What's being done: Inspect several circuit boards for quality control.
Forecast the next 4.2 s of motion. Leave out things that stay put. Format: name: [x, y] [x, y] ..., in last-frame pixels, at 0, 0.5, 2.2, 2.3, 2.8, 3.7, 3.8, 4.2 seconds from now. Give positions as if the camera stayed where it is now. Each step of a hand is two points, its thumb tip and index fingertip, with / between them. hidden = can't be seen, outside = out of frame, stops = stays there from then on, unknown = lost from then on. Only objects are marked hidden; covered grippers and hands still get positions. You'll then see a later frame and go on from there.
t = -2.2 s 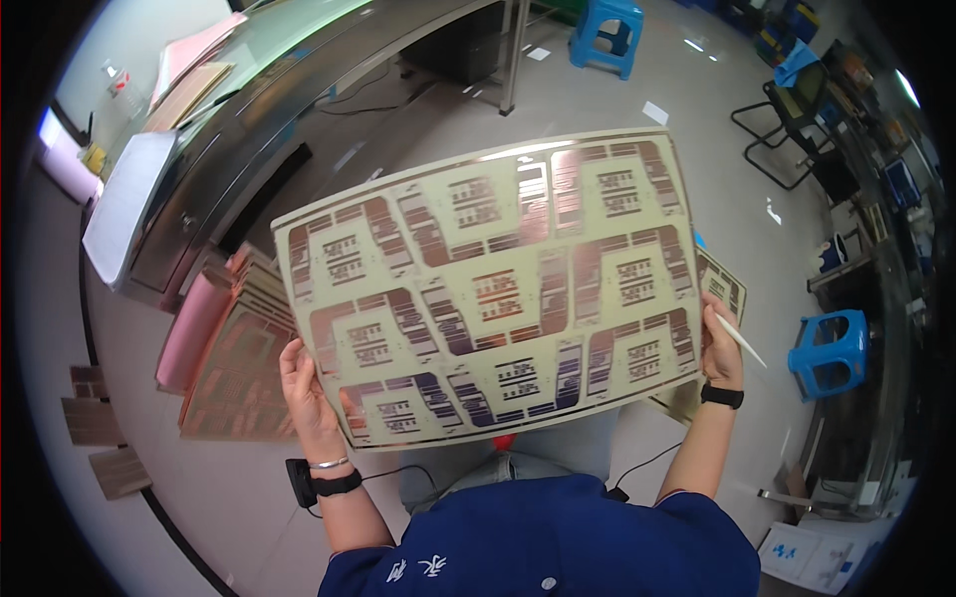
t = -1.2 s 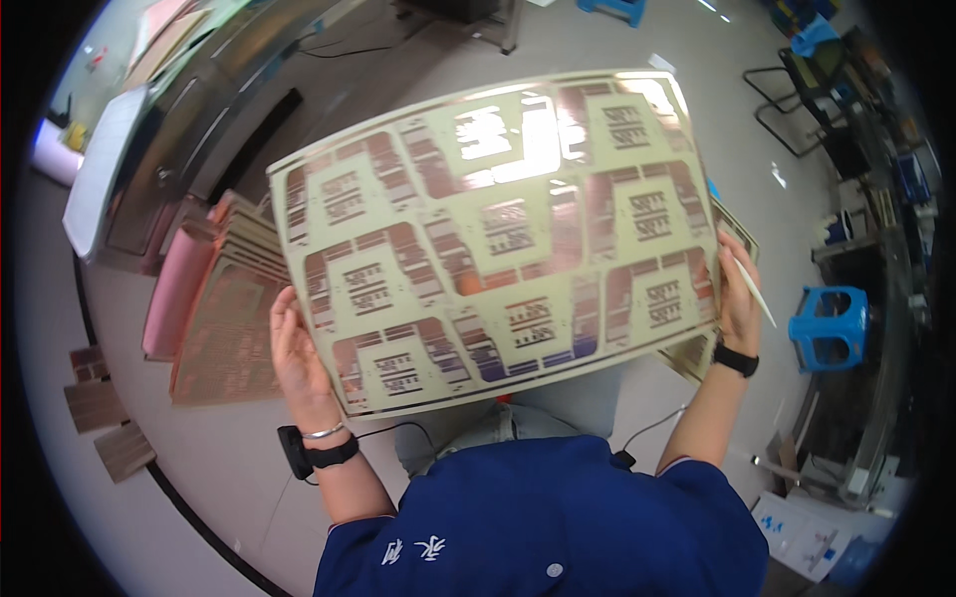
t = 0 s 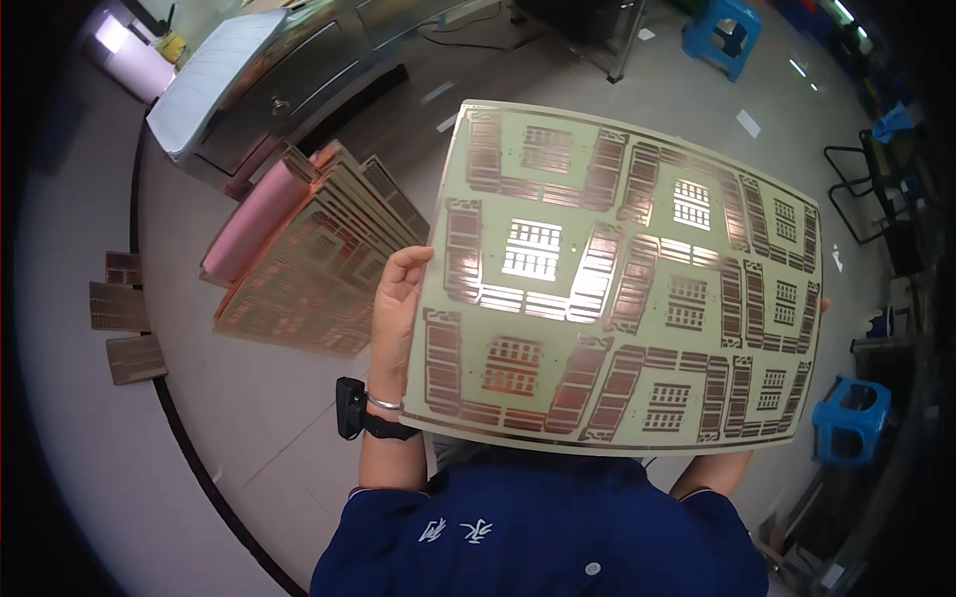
green and copper circuit board panel: [635, 284] [642, 288] [470, 393] [469, 389] [361, 303] stops
green and copper circuit board panel: [738, 396] [738, 396] [738, 396] [738, 396] [786, 295] [769, 301] [771, 298] [781, 309]
white pen: hidden hidden [571, 461] [573, 457] [750, 355] [811, 417] [815, 422] [831, 442]
left hand: [432, 275]/[432, 252] [423, 280]/[429, 267] [429, 401]/[429, 380] [427, 393]/[427, 373] [446, 304]/[442, 286] [663, 264]/[661, 246] [660, 263]/[657, 246] [646, 244]/[635, 232]
right hand: [822, 305]/[796, 262] [835, 314]/[810, 267] [551, 448]/[527, 448] [555, 443]/[530, 444] [754, 316]/[751, 297] [814, 396]/[805, 398] [819, 398]/[812, 399] [829, 403]/[821, 391]

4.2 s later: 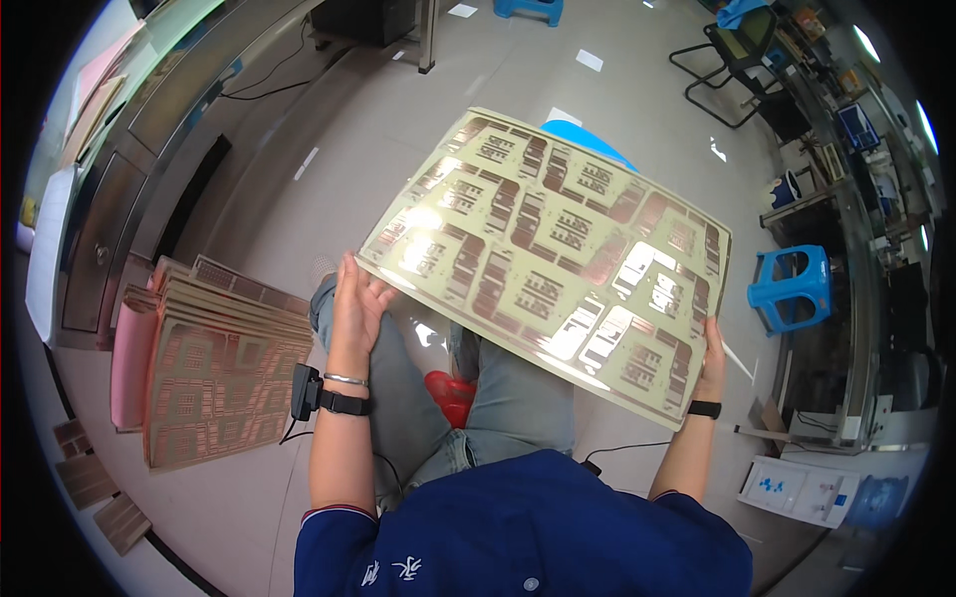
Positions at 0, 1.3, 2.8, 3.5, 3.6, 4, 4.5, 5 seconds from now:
green and copper circuit board panel: [565, 246] [473, 206] [418, 323] [447, 284] [459, 278] [453, 224] [444, 165] [486, 207]
white pen: [735, 358] [692, 258] hidden hidden hidden [704, 247] [704, 281] [685, 266]
left hand: [350, 258]/[360, 245] [263, 311]/[309, 271] [215, 387]/[203, 363] [261, 367]/[265, 333] [256, 366]/[259, 333] [256, 320]/[266, 286] [370, 323]/[369, 285] [295, 316]/[347, 283]
right hand: [710, 317]/[694, 307] [649, 200]/[623, 186] [715, 214]/[693, 184] [686, 213]/[646, 183] [684, 212]/[646, 191] [658, 207]/[634, 199] [691, 236]/[661, 209] [640, 216]/[618, 205]

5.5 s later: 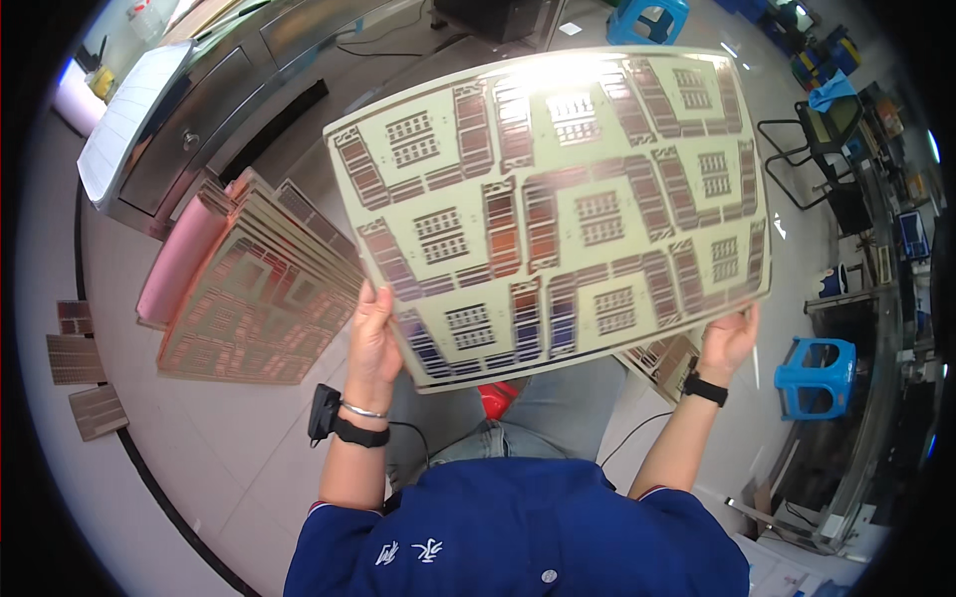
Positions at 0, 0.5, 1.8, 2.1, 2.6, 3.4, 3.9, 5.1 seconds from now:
green and copper circuit board panel: [568, 212] [595, 224] [627, 261] [581, 242] [462, 246] [329, 405] [264, 303] [264, 303]
green and copper circuit board panel: [665, 361] [665, 361] [665, 361] [665, 361] [665, 361] [665, 361] [658, 252] [656, 255]
white pen: [754, 363] [765, 344] hidden [753, 319] [730, 302] [436, 418] [640, 332] [743, 394]
left hand: [384, 286]/[391, 259] [317, 296]/[328, 282] [334, 305]/[344, 277] [329, 314]/[330, 292] [268, 353]/[265, 331] [327, 384]/[328, 368] [301, 301]/[302, 282] [404, 250]/[412, 232]
right hand: [753, 306]/[750, 282] [740, 299]/[731, 278] [761, 249]/[729, 217] [736, 261]/[713, 237] [694, 270]/[678, 254] [412, 406]/[384, 410] [639, 287]/[634, 266] [745, 365]/[737, 360]

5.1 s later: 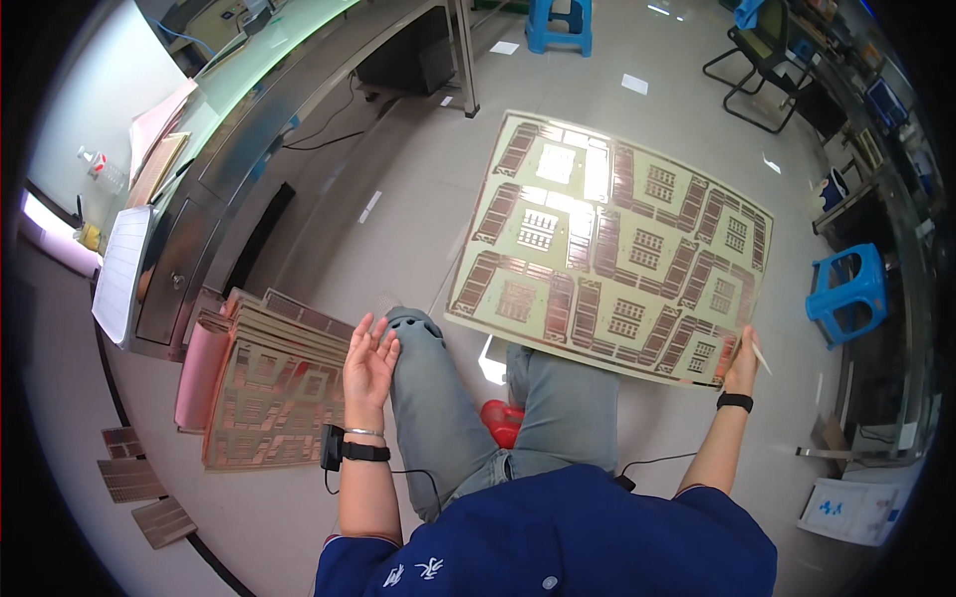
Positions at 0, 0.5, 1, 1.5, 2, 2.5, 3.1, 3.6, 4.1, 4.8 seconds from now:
green and copper circuit board panel: [627, 246] [567, 283] [397, 410] [387, 352] [398, 226] [464, 280] [452, 249] [472, 288] [417, 303] [492, 342]
white pen: [759, 355] [760, 336] [757, 316] [752, 291] [696, 321] [711, 276] [736, 317] [750, 316] [759, 304] [750, 297]
left hand: [365, 333]/[370, 315] [352, 294]/[366, 276] [304, 345]/[295, 338] [275, 345]/[286, 299] [429, 358]/[433, 326] [355, 329]/[397, 305] [375, 355]/[381, 331] [325, 370]/[333, 352] [279, 393]/[284, 374] [339, 374]/[351, 348]
right hand: [751, 325]/[741, 322] [746, 298]/[739, 290] [735, 219]/[695, 236] [715, 252]/[681, 245] [673, 290]/[656, 264] [666, 239]/[644, 226] [708, 264]/[693, 241] [715, 277]/[696, 261] [733, 260]/[727, 249] [730, 246]/[684, 222]

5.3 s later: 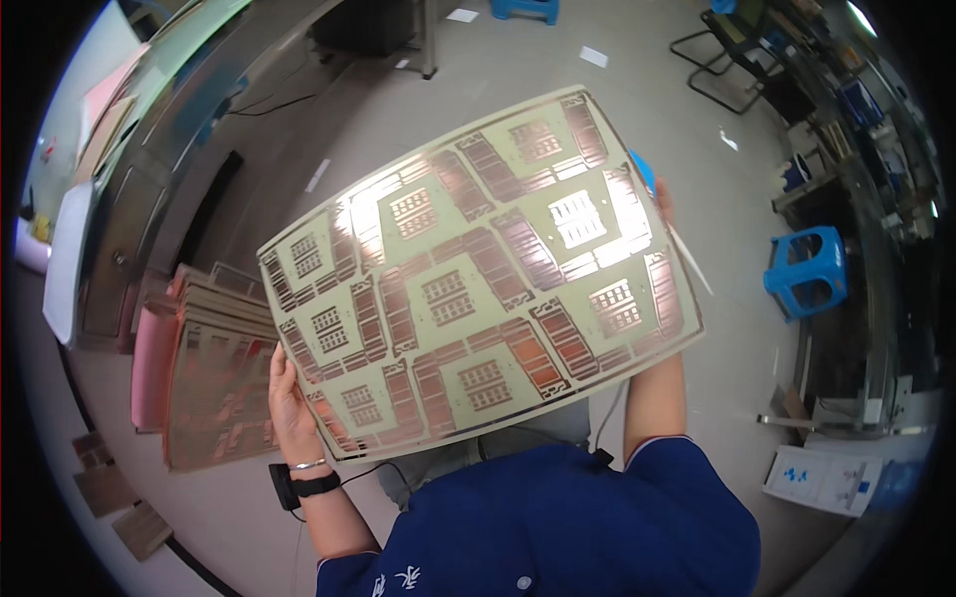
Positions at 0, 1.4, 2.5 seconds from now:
green and copper circuit board panel: [463, 284] [308, 466] [221, 368]
white pen: [690, 261] [397, 472] [576, 297]
left hand: [290, 360]/[288, 336] [343, 489]/[330, 471] [336, 339]/[333, 318]
right hand: [663, 199]/[628, 174] [375, 461]/[349, 473] [567, 293]/[566, 234]

